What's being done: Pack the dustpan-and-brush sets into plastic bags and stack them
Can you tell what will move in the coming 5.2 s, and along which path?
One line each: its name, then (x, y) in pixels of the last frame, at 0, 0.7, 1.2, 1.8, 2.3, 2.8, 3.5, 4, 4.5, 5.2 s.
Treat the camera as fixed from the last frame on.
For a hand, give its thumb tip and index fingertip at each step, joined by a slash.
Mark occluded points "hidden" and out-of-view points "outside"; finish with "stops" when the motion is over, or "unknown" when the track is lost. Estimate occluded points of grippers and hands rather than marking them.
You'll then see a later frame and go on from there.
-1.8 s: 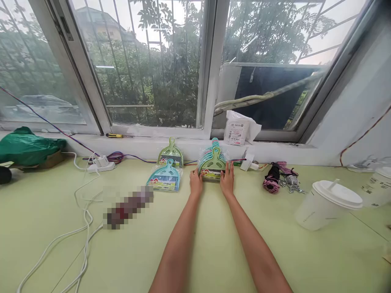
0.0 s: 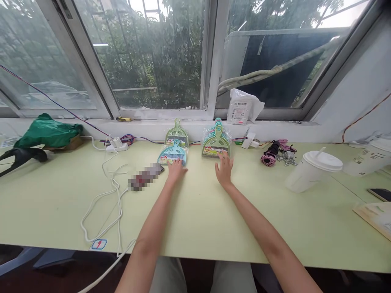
light blue dustpan: (173, 154) (184, 186) (208, 173) (197, 165) (202, 174) (218, 166) (193, 171) (207, 186) (195, 178) (191, 181)
small blue brush: (173, 154) (182, 185) (207, 172) (198, 164) (202, 173) (218, 164) (194, 171) (206, 187) (225, 185) (223, 192)
colorful paper label: (169, 160) (180, 198) (210, 183) (202, 175) (207, 179) (221, 172) (210, 180) (238, 170) stops
clear plastic bag: (172, 155) (184, 190) (209, 181) (199, 170) (196, 166) (145, 162) stops
left hand: (186, 168)/(186, 160) (206, 194)/(209, 197) (195, 170)/(199, 171) (190, 170)/(189, 165) (184, 165)/(186, 165) (149, 166)/(124, 172) (178, 166)/(184, 167) (200, 174)/(204, 175) (186, 169)/(189, 174) (170, 175)/(175, 175)
right hand: (218, 163)/(217, 153) (203, 187)/(204, 175) (223, 172)/(225, 165) (210, 175)/(209, 176) (212, 177)/(215, 170) (224, 172)/(226, 168) (215, 179)/(216, 181) (211, 178)/(210, 177) (226, 172)/(224, 176) (226, 178)/(227, 178)

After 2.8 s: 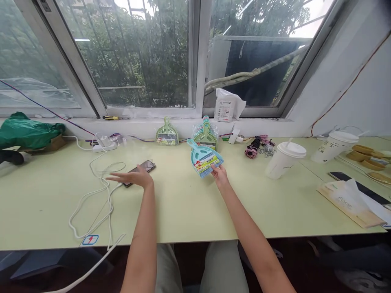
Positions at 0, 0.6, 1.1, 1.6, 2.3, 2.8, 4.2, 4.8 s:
light blue dustpan: (205, 160) (182, 166) (196, 179) (185, 173) (181, 175) (186, 176) (208, 182) (198, 170)
small blue brush: (205, 158) (184, 166) (195, 179) (212, 176) (211, 184) (212, 181) (209, 183) (198, 170)
colorful paper label: (208, 164) (198, 172) (222, 162) stops
left hand: (139, 162)/(113, 169) (168, 161)/(174, 162) (189, 167)/(193, 169) (176, 164)/(179, 169) (160, 170)/(166, 170) (170, 172)/(175, 170) (190, 178)/(197, 175) (191, 169)/(189, 166)
right hand: (211, 164)/(213, 161) (203, 172)/(204, 174) (199, 170)/(198, 170) (213, 164)/(211, 168) (213, 171)/(214, 171) (211, 170)/(212, 170) (201, 178)/(201, 177) (222, 165)/(223, 160)

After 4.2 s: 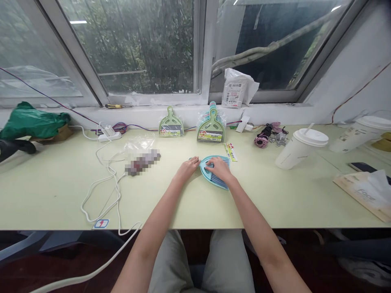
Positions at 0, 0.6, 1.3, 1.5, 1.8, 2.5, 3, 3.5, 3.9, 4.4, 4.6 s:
light blue dustpan: (214, 171) (203, 159) (190, 155) (195, 157) (199, 156) (201, 154) (209, 149) (215, 148) (220, 148) (214, 153) (215, 156)
small blue brush: (215, 173) (204, 160) (190, 155) (195, 158) (198, 154) (201, 152) (209, 147) (215, 146) (220, 146) (214, 152) (214, 154)
colorful paper label: (230, 151) (231, 149) (216, 163) (216, 152) (202, 161) (205, 158) (213, 152) (219, 151) (224, 151) (219, 155) (220, 156)
clear plastic bag: (138, 146) (138, 146) (138, 146) (138, 146) (138, 146) (138, 146) (131, 149) (170, 139) (188, 156) (191, 157) (190, 159)
left hand: (196, 167)/(203, 164) (197, 158)/(195, 155) (182, 151)/(181, 151) (189, 153)/(187, 153) (196, 159)/(192, 154) (199, 162)/(194, 153) (156, 142)/(156, 141) (177, 144)/(181, 141) (174, 154)/(179, 147) (180, 155)/(184, 155) (179, 156)/(184, 153)
right hand: (207, 167)/(207, 167) (229, 155)/(230, 149) (214, 161)/(213, 158) (216, 153)/(216, 146) (198, 163)/(197, 154) (207, 158)/(208, 155) (214, 155)/(217, 151) (219, 154)/(222, 150) (224, 154)/(227, 152) (221, 156)/(223, 153) (223, 157)/(223, 154)

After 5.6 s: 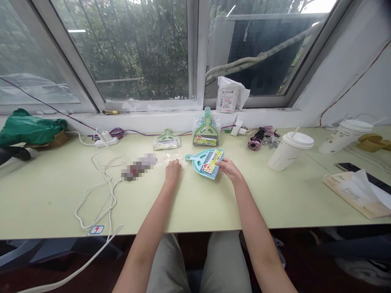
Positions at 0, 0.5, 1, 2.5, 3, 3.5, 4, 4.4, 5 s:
light blue dustpan: (206, 163) (197, 163) (200, 160) (199, 154) (198, 155) (200, 153) stops
small blue brush: (206, 162) (197, 162) (200, 159) (199, 153) (198, 154) (200, 151) stops
colorful paper label: (213, 162) (203, 163) (205, 160) (203, 158) (202, 159) (204, 157) (209, 155) (207, 155) (206, 157)
clear plastic bag: (173, 161) (170, 160) (169, 162) (190, 144) (192, 147) (195, 144) (202, 145) stops
left hand: (177, 165)/(179, 165) (173, 163)/(177, 155) (170, 163)/(175, 158) (184, 156)/(185, 150) (189, 159)/(190, 154) (192, 157)/(194, 154) (201, 164)/(202, 158) (194, 158)/(194, 152) (189, 153)/(184, 149)
right hand: (215, 163)/(215, 160) (204, 164)/(204, 160) (206, 161)/(207, 158) (205, 160)/(206, 158) (203, 160)/(205, 157) (206, 158)/(207, 154) (209, 156)/(211, 153) (208, 157)/(210, 152) (205, 158)/(208, 153)

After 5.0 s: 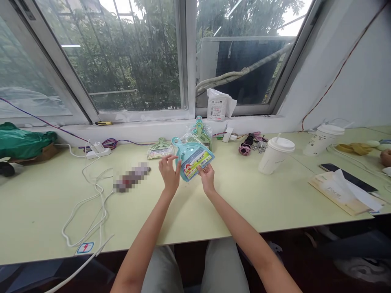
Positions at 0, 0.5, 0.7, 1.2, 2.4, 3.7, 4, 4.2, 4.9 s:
light blue dustpan: (194, 160) (190, 159) (193, 157) (194, 157) (193, 159) (199, 156) (192, 160) (186, 157) (188, 165)
small blue brush: (194, 158) (191, 157) (193, 155) (195, 155) (192, 157) (200, 155) (192, 158) (186, 155) (189, 164)
colorful paper label: (198, 164) (198, 162) (201, 161) (203, 161) (205, 158) (202, 162) (194, 165) (188, 162) (190, 170)
clear plastic bag: (192, 156) (190, 157) (193, 155) (195, 156) (193, 158) (200, 157) (193, 160) (187, 158) (189, 166)
left hand: (182, 161)/(177, 157) (191, 166)/(195, 161) (197, 167)/(200, 165) (195, 169)/(200, 160) (198, 163)/(205, 152) (195, 168)/(196, 166) (186, 168)/(185, 164) (178, 167)/(177, 162) (180, 172)/(181, 169)
right hand: (198, 165)/(200, 161) (196, 166)/(198, 162) (198, 166)/(199, 161) (199, 166)/(201, 163) (198, 165)/(199, 161) (204, 163)/(206, 161) (199, 166)/(198, 166) (198, 175)/(197, 163) (202, 167)/(198, 168)

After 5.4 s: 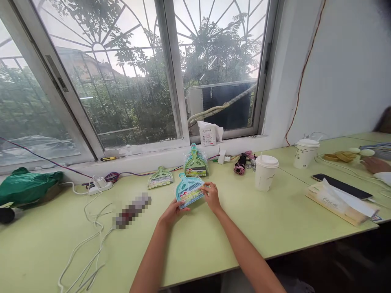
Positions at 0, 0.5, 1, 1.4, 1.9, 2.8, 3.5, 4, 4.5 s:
light blue dustpan: (190, 190) (198, 184) (198, 183) (195, 167) stops
small blue brush: (190, 189) (198, 184) (198, 183) (196, 167) stops
colorful paper label: (192, 196) (199, 192) (199, 190) (197, 174) stops
clear plastic bag: (191, 191) (198, 186) (198, 185) (196, 168) stops
green dustpan-and-brush set: (160, 178) (160, 178) (160, 178) (160, 178) (160, 178) (160, 179) (182, 210) (183, 193) (188, 187)
clear plastic bag: (160, 180) (160, 180) (160, 180) (160, 180) (160, 180) (161, 181) (183, 212) (184, 195) (191, 191)
left hand: (185, 202)/(184, 195) (193, 199)/(186, 186) (189, 191)/(186, 188) (189, 174)/(186, 171) (189, 170)/(181, 166) (170, 181)/(167, 175) (168, 212)/(163, 213) (174, 193)/(173, 194) (179, 193)/(173, 189)
right hand: (204, 189)/(199, 187) (210, 186)/(210, 180) (209, 185)/(210, 190) (205, 170)/(209, 163) (205, 167)/(211, 160) (196, 178)/(192, 171) (193, 222)/(188, 209) (194, 202)/(192, 194) (199, 193)/(198, 196)

